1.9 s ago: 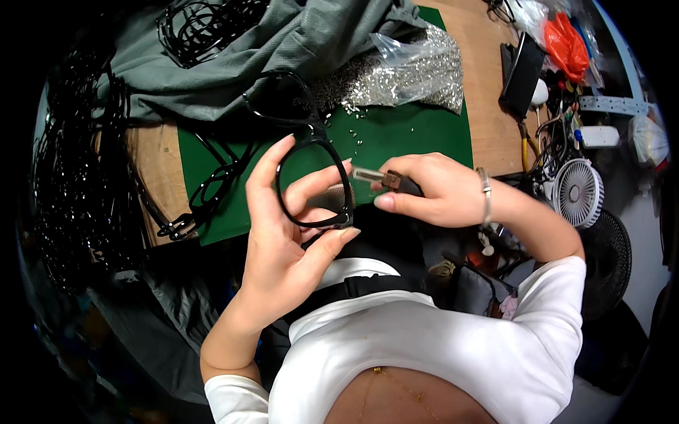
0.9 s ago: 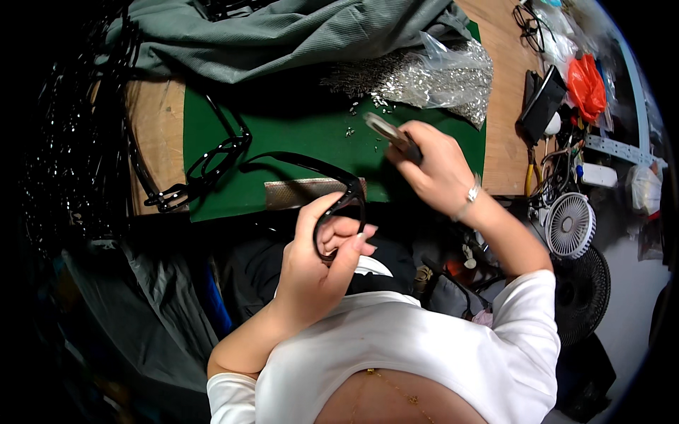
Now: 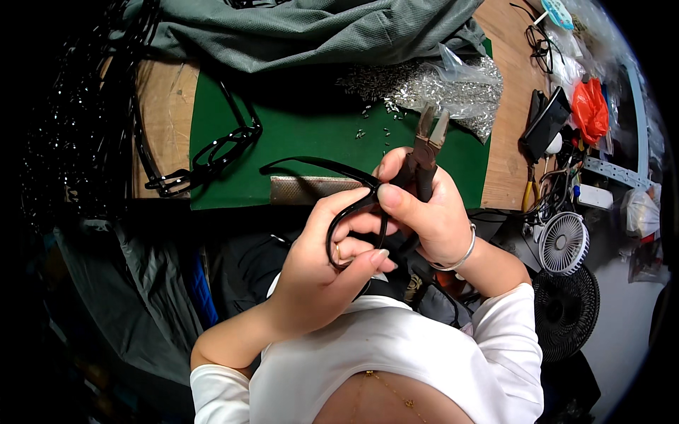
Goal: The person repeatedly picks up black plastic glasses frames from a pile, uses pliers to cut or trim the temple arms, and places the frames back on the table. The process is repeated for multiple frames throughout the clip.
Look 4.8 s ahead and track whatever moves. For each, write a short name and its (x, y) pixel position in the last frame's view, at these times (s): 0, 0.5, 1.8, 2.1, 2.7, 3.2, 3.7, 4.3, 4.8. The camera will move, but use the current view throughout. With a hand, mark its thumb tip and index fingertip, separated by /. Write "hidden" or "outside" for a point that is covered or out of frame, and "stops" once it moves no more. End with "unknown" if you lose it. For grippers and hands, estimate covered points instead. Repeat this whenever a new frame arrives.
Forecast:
metal pliers with dark handles: (425, 153) (388, 229) (403, 177) (405, 177) (390, 186) (378, 180) (396, 153) (472, 200) (465, 175)
black plastic glasses frame: (369, 235) (340, 276) (234, 143) (235, 155) stops
black plastic glasses frame: hidden hidden hidden hidden outside outside (365, 181) (407, 111) (410, 105)
left hand: (374, 256)/(361, 190) (333, 289)/(339, 231) (250, 150)/(234, 115) (275, 95)/(262, 54) outside unknown
right hand: (384, 192)/(380, 178) (386, 239)/(383, 222) (390, 188)/(396, 171) (394, 189)/(402, 176) (384, 196)/(392, 182) (391, 188)/(386, 158) (404, 165)/(405, 151) (429, 201)/(439, 195) (431, 200)/(424, 196)

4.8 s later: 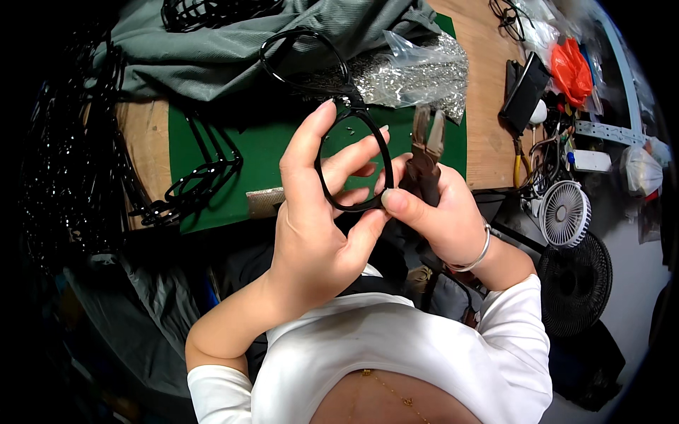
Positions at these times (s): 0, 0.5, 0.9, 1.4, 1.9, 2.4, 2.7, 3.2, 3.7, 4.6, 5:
metal pliers with dark handles: (423, 162) (410, 169) (375, 233) (377, 203) (369, 164) (358, 153) (381, 156) (414, 154) (391, 146) (374, 229) (363, 238)
black plastic glasses frame: (351, 103) (329, 105) (312, 122) (318, 118) (278, 286) (338, 241) (352, 226) (367, 214) (354, 230) (320, 275) (313, 282)
left hand: (379, 207)/(324, 106) (368, 227)/(291, 115) (332, 247)/(274, 128) (341, 230)/(288, 120) (310, 341)/(241, 226) (339, 259)/(337, 245) (355, 239)/(340, 186) (376, 231)/(359, 177) (360, 246)/(351, 188) (318, 297)/(322, 244) (320, 288)/(326, 252)
right hand: (388, 194)/(385, 190) (375, 212)/(371, 204) (370, 261)/(374, 241) (371, 230)/(369, 199) (375, 177)/(370, 145) (370, 168)/(369, 152) (378, 171)/(380, 156) (372, 170)/(376, 167) (358, 182)/(361, 181) (377, 240)/(370, 222) (367, 230)/(373, 216)

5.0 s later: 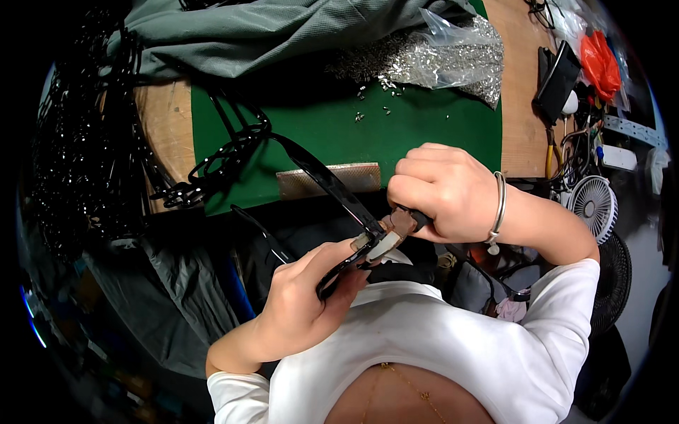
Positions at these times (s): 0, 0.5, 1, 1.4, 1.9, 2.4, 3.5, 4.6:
metal pliers with dark handles: (399, 223) (406, 173) (400, 163) (400, 177) (397, 148) (425, 129) (470, 168) (415, 219)
black plastic glasses frame: (345, 267) (341, 193) (218, 160) (227, 161) stops
black plastic glasses frame: hidden hidden hidden hidden outside outside (374, 86) (365, 105)
left hand: (352, 274)/(361, 237) (332, 216)/(325, 175) (232, 175)/(208, 120) outside outside unknown
right hand: (403, 215)/(411, 201) (403, 193)/(403, 171) (388, 179)/(400, 163) (399, 188)/(396, 170) (404, 158)/(400, 133) (432, 148)/(431, 124) (420, 181)/(431, 171) (412, 243)/(432, 224)

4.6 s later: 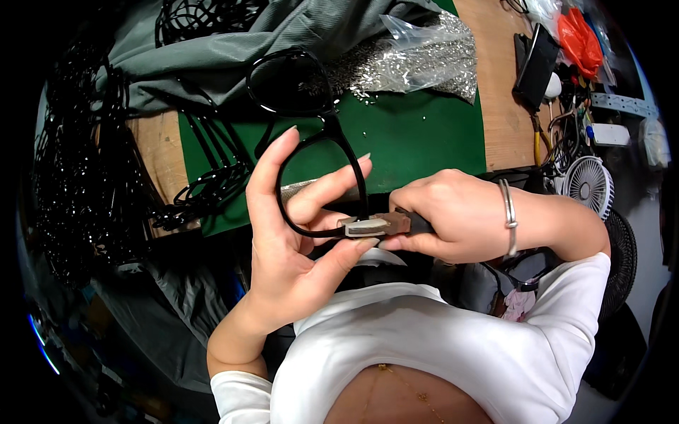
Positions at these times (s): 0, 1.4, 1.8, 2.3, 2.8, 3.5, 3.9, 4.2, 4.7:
metal pliers with dark handles: (395, 224) (405, 158) (391, 136) (392, 214) (380, 223) (397, 149) (388, 150) (370, 163) (395, 147)
black plastic glasses frame: (328, 123) (361, 219) (362, 215) (341, 263) (335, 263) (332, 219) (226, 201) (256, 297) hidden
stack of black glasses frames: (193, 204) (193, 204) (193, 204) (193, 204) (193, 204) (193, 204) (193, 204) (207, 287) (85, 139)
left hand: (363, 234)/(284, 134) (372, 232)/(348, 183) (373, 234)/(352, 181) (339, 274)/(337, 222) (345, 269)/(348, 235) (328, 242)/(313, 191) (233, 202)/(201, 165) (238, 293)/(233, 267) (76, 160)/(84, 137)
right hand: (392, 247)/(414, 227) (368, 181)/(375, 175) (356, 173)/(362, 166) (390, 223)/(389, 207) (380, 214)/(387, 202) (391, 169)/(394, 154) (384, 168)/(389, 153) (367, 179)/(371, 163) (381, 163)/(387, 151)

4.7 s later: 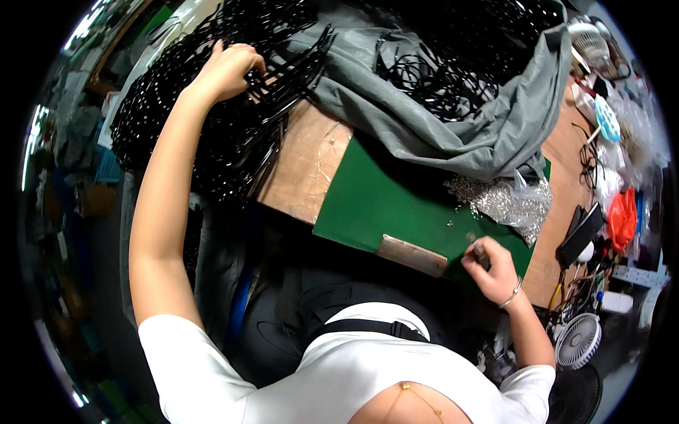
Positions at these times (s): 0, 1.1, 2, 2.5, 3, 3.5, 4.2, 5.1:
metal pliers with dark handles: (478, 252) (494, 257) (464, 216) (455, 219) (484, 242) (481, 233) (471, 275) (435, 248)
black plastic glasses frame: hidden (500, 210) (425, 200) (411, 198) (415, 193) (447, 197) (425, 197) (424, 193)
left hand: (237, 79)/(257, 69) (489, 132)/(483, 161) (428, 279)/(406, 199) (425, 275)/(393, 197) (433, 267)/(406, 198) (450, 271)/(434, 199) (433, 289)/(399, 195) (427, 264)/(412, 190)
right hand: (465, 258)/(472, 253) (482, 256)/(482, 253) (464, 233)/(467, 224) (459, 233)/(461, 226) (461, 254)/(465, 245) (457, 259)/(451, 254) (453, 289)/(447, 276) (442, 261)/(452, 225)

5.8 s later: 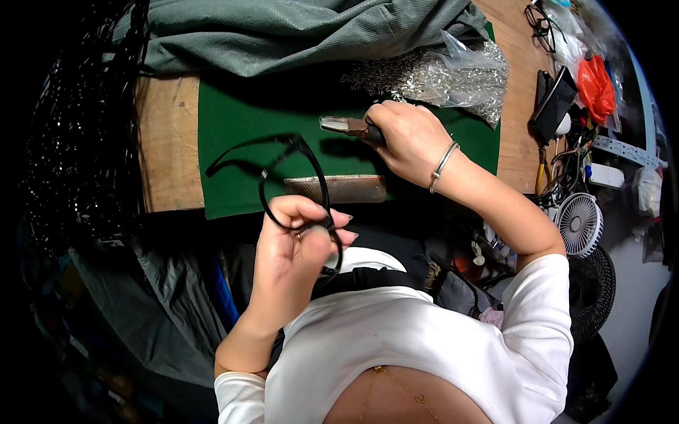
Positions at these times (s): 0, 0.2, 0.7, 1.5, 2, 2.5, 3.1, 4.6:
metal pliers with dark handles: (358, 127) (386, 140) (395, 126) (392, 139) (403, 145) (398, 145) (394, 221) (388, 184)
black plastic glasses frame: (321, 222) (329, 220) (355, 216) (357, 248) (365, 242) (358, 268) (339, 282) (217, 157)
left hand: (331, 237)/(320, 207) (336, 222)/(324, 194) (365, 231)/(340, 175) (367, 256)/(349, 196) (371, 251)/(349, 192) (370, 271)/(348, 194) (341, 288)/(344, 232) outside
right hand: (374, 141)/(377, 127) (380, 160)/(381, 145) (354, 169)/(359, 177) (358, 191)/(365, 192) (367, 189)/(368, 184) (368, 196)/(366, 191) (396, 233)/(392, 213) (391, 189)/(388, 173)

